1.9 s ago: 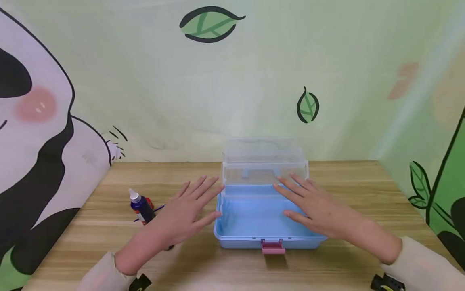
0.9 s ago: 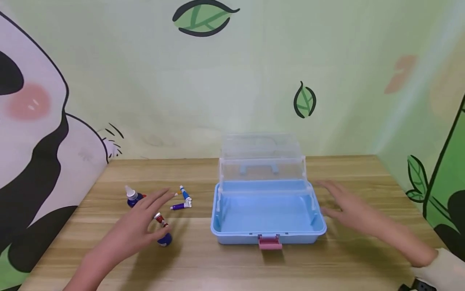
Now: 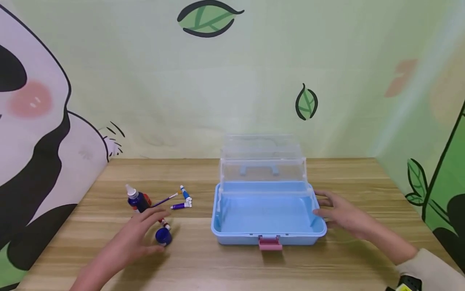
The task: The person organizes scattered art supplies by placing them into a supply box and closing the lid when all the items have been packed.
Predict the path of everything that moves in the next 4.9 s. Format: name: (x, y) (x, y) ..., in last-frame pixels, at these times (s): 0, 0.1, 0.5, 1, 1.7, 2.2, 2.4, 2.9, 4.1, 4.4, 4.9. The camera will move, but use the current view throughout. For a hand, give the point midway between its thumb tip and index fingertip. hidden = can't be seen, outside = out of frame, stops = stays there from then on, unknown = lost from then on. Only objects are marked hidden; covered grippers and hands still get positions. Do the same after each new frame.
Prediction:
small paint jar with blue lid: (163, 236) (163, 236) (163, 236) (164, 237) (164, 235) (163, 230) (164, 227) (172, 221) (195, 192) (198, 186) (198, 172)
left hand: (170, 224) (172, 225) (173, 229) (175, 233) (173, 232) (173, 227) (174, 224) (182, 218) (202, 191) (204, 185) (205, 171)

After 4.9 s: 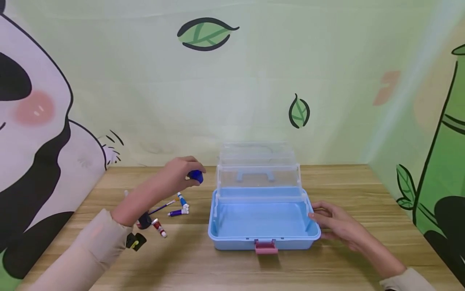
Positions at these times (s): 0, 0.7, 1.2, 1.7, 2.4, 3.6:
small paint jar with blue lid: (195, 176) (191, 166) (196, 156) (214, 149) (222, 144) (206, 118)
left hand: (202, 176) (198, 168) (203, 159) (219, 151) (225, 147) (210, 124)

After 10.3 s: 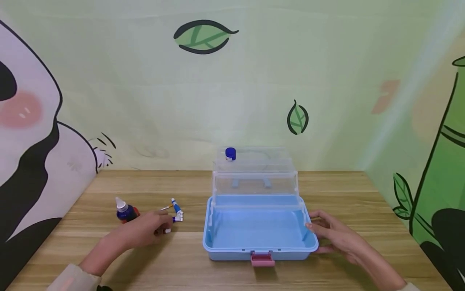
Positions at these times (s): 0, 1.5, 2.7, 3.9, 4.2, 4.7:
red paint tube: (163, 230) (202, 179) (223, 157) (241, 181) (243, 184) (245, 195)
left hand: (169, 225) (208, 178) (225, 159) (246, 180) (248, 182) (250, 184)

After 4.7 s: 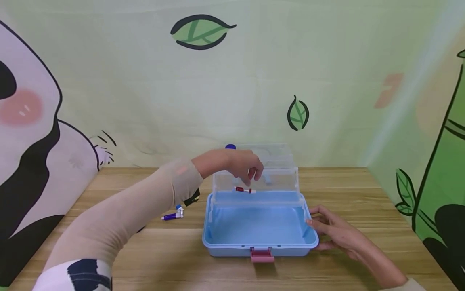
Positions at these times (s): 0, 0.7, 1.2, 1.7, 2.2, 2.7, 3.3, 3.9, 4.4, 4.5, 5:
left hand: (249, 181) (234, 186) (202, 197) (189, 206) (188, 210) (187, 211) (188, 209) stops

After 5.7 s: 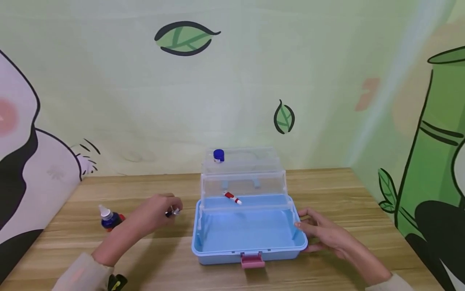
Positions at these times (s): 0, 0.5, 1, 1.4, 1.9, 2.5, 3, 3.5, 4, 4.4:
purple paint tube: (171, 213) (177, 212) (186, 202) (197, 196) (206, 194) (214, 194) (224, 190) (238, 184) (237, 187) (236, 197)
left hand: (180, 210) (185, 208) (195, 200) (206, 194) (213, 194) (220, 194) (230, 190) (241, 186) (239, 188) (239, 190)

